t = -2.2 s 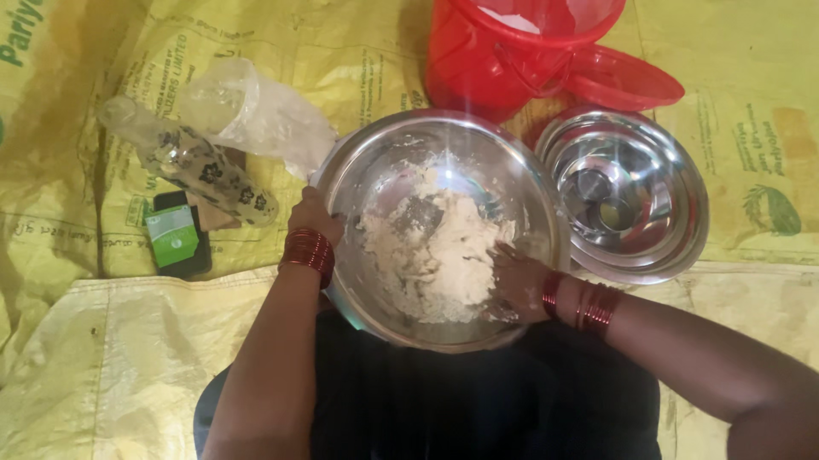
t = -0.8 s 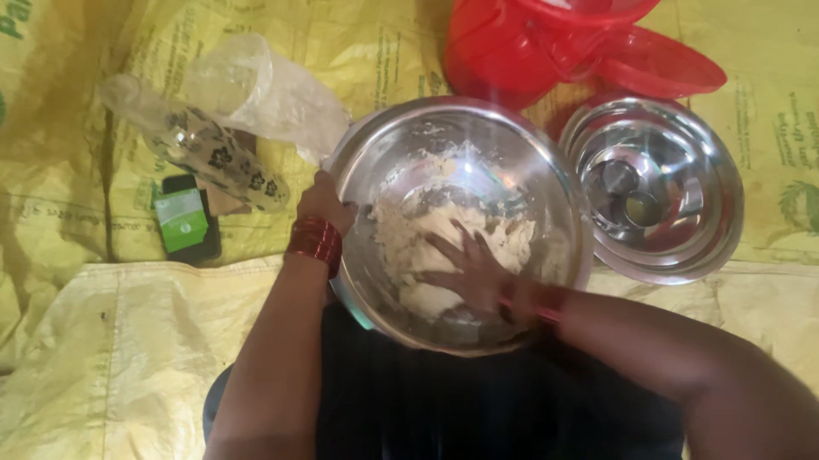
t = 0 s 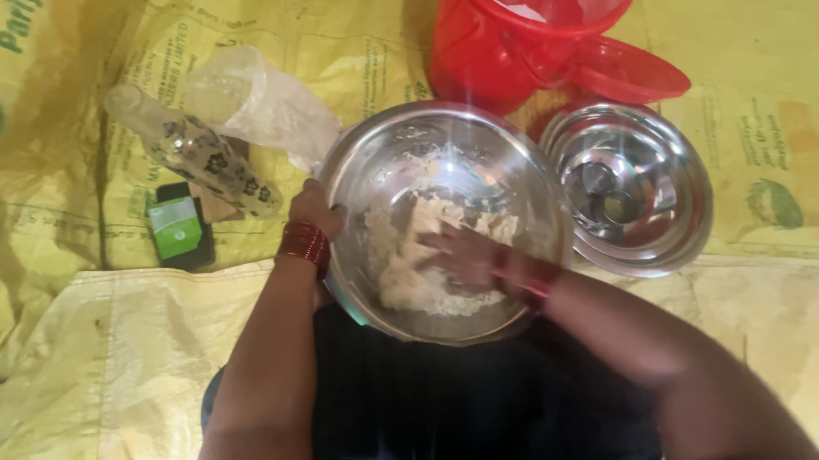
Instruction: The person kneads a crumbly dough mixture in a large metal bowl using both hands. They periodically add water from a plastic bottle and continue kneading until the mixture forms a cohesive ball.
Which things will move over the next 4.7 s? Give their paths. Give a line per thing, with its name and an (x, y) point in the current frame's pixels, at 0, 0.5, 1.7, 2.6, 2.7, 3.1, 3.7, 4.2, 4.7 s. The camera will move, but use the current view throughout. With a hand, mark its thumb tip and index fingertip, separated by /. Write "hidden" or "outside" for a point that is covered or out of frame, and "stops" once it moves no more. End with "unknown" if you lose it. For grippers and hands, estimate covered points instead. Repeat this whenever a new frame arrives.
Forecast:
pale lump of dough: (433, 256) (459, 248) (440, 249) (443, 207) (452, 208) (449, 207) (425, 239) (411, 248) (397, 214)
left hand: (343, 207)/(317, 193) (343, 209)/(313, 194) (345, 205)/(323, 177) (368, 188)/(347, 162) (443, 225)/(441, 200) (464, 269)/(456, 246) (334, 206)/(307, 188) (341, 199)/(321, 177) (339, 198)/(324, 181)
right hand: (450, 286)/(422, 263) (493, 220)/(506, 205) (437, 208)/(454, 168) (483, 211)/(470, 208) (508, 193)/(492, 178) (517, 189)/(506, 176) (409, 226)/(416, 173) (393, 301)/(369, 272) (388, 200)/(408, 157)

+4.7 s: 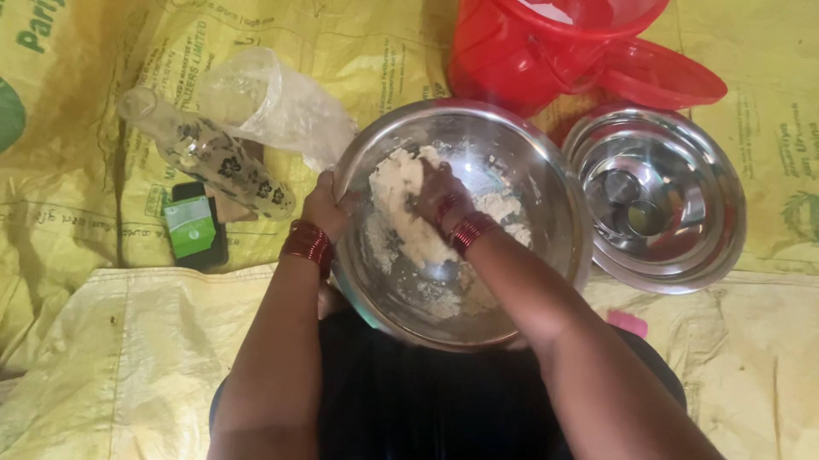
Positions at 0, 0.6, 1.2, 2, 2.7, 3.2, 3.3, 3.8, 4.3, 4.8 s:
large steel mixing bowl: (461, 225) (457, 212) (457, 204) (454, 240) (472, 206) (450, 230) (451, 231) (451, 203) (457, 218) (458, 220)
pale lump of dough: (412, 211) (456, 255) (484, 238) (425, 261) (438, 185) (421, 259) (421, 261) (414, 207) (429, 245) (424, 250)
left hand: (354, 195)/(340, 176) (350, 190)/(328, 175) (354, 198)/(325, 187) (350, 190)/(326, 181) (366, 203)/(340, 201) (341, 195)/(319, 196) (342, 195)/(321, 195) (346, 203)/(324, 205) (350, 201)/(327, 202) (350, 202)/(328, 197)
right hand: (403, 197)/(425, 153) (511, 292)/(484, 273) (458, 238)/(482, 186) (430, 321)/(381, 305) (408, 165)/(434, 130) (439, 302)/(392, 299) (428, 298)/(384, 292) (392, 195)/(404, 159) (405, 265)/(384, 221) (399, 252)/(369, 221)

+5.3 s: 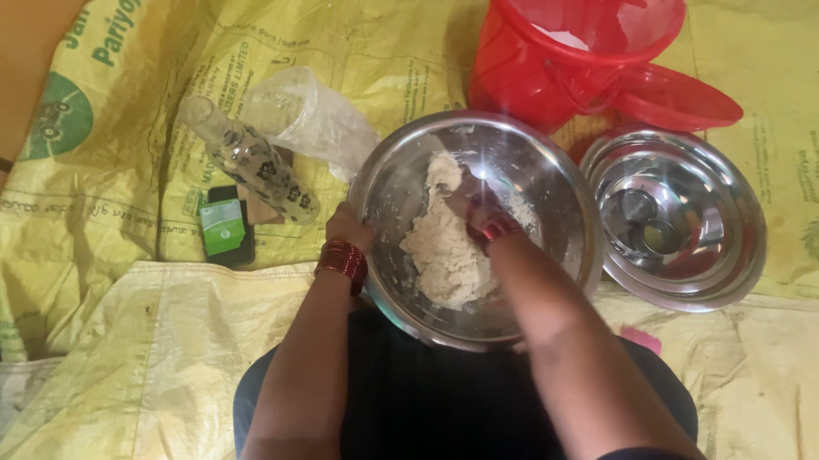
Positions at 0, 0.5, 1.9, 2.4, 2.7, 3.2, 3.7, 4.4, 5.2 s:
large steel mixing bowl: (475, 230) (473, 230) (476, 245) (472, 238) (474, 236) (472, 233) (473, 238) (486, 240) (483, 245)
pale lump of dough: (447, 243) (458, 250) (443, 268) (447, 258) (460, 200) (462, 211) (464, 226) (465, 210) (458, 270)
left hand: (374, 218)/(352, 214) (373, 216)/(354, 213) (376, 228)/(356, 209) (373, 220)/(351, 204) (375, 222)/(353, 207) (371, 222)/(351, 206) (375, 219)/(352, 210) (384, 237)/(360, 192) (379, 211)/(361, 195)
right hand: (441, 191)/(467, 165) (474, 280)/(460, 232) (436, 272)/(439, 220) (461, 243)/(461, 214) (499, 204)/(504, 167) (483, 223)/(486, 181) (431, 259)/(442, 197) (444, 209)/(469, 170) (477, 308)/(441, 296)

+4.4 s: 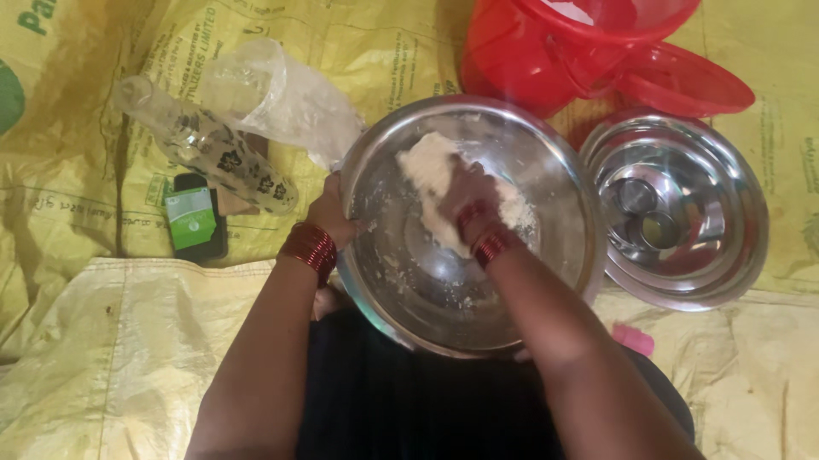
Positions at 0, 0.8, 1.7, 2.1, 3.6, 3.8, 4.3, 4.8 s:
pale lump of dough: (450, 194) (441, 259) (447, 219) (457, 230) (433, 238) (431, 246) (450, 159) (433, 209)
left hand: (362, 224)/(337, 174) (357, 194)/(338, 176) (357, 190)/(339, 174) (359, 190)/(339, 172) (365, 206)/(334, 175) stops
right hand: (427, 192)/(455, 150) (460, 298)/(423, 286) (477, 252)/(473, 234) (470, 208)/(485, 169) (422, 228)/(408, 206) (427, 255)/(412, 222) (453, 196)/(465, 160) (452, 183)/(457, 159)

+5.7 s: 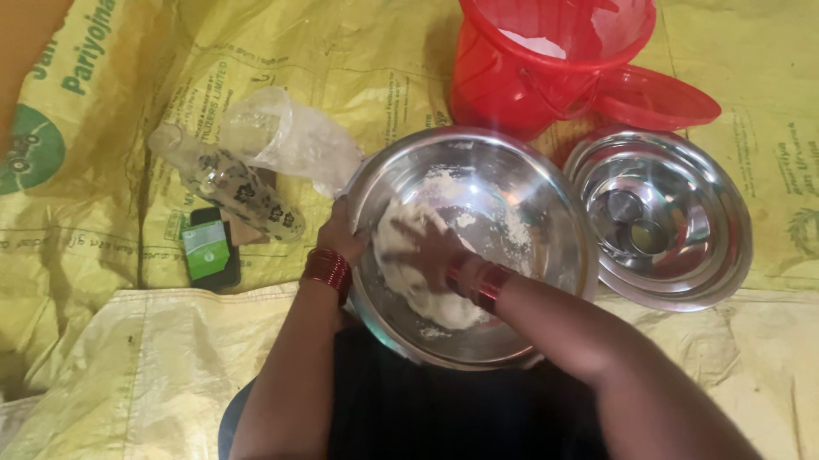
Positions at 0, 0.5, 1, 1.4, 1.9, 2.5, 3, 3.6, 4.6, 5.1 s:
pale lump of dough: (425, 263) (449, 208) (457, 221) (495, 241) (472, 270) (426, 263) (441, 251) (469, 256) (463, 237) (453, 253)
right hand: (419, 293)/(385, 257) (461, 189)/(478, 174) (483, 228)/(483, 187) (499, 248)/(509, 241) (391, 267)/(398, 272) (443, 289)/(397, 248) (413, 216)/(414, 181) (503, 216)/(521, 197) (459, 240)/(447, 231) (428, 260)/(451, 208)

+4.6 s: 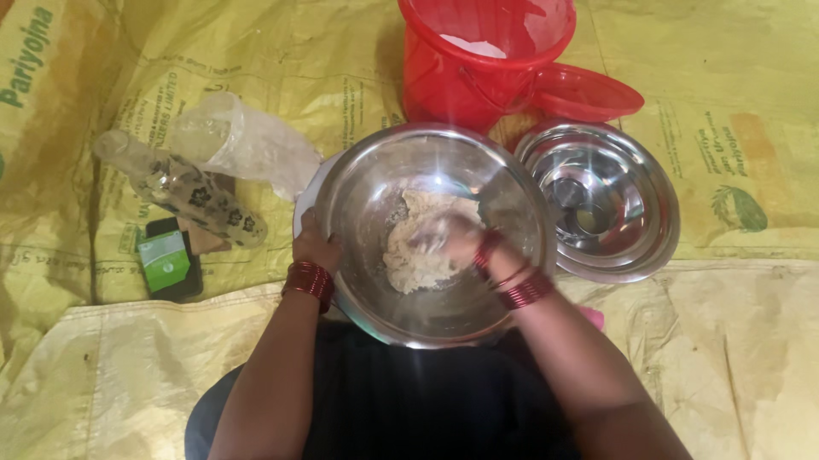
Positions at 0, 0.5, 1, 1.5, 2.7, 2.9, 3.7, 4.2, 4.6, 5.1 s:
pale lump of dough: (429, 239) (420, 255) (428, 246) (445, 213) (419, 221) (407, 227) (427, 238) (416, 250) (417, 271) (412, 266)
left hand: (338, 234)/(310, 208) (336, 240)/(306, 213) (346, 239)/(313, 198) (340, 234)/(312, 197) (333, 228)/(309, 208) (323, 233)/(301, 215) (405, 226)/(397, 207) (407, 193)/(396, 181) (417, 258)/(405, 216) (416, 214)/(400, 214)
right hand: (424, 242)/(413, 235) (395, 263)/(416, 212) (401, 258)/(425, 207) (438, 191)/(468, 175) (420, 274)/(415, 253) (435, 230)/(424, 219) (780, 47)/(722, 36) (420, 207)/(418, 197) (408, 262)/(413, 217) (416, 229)/(412, 228)

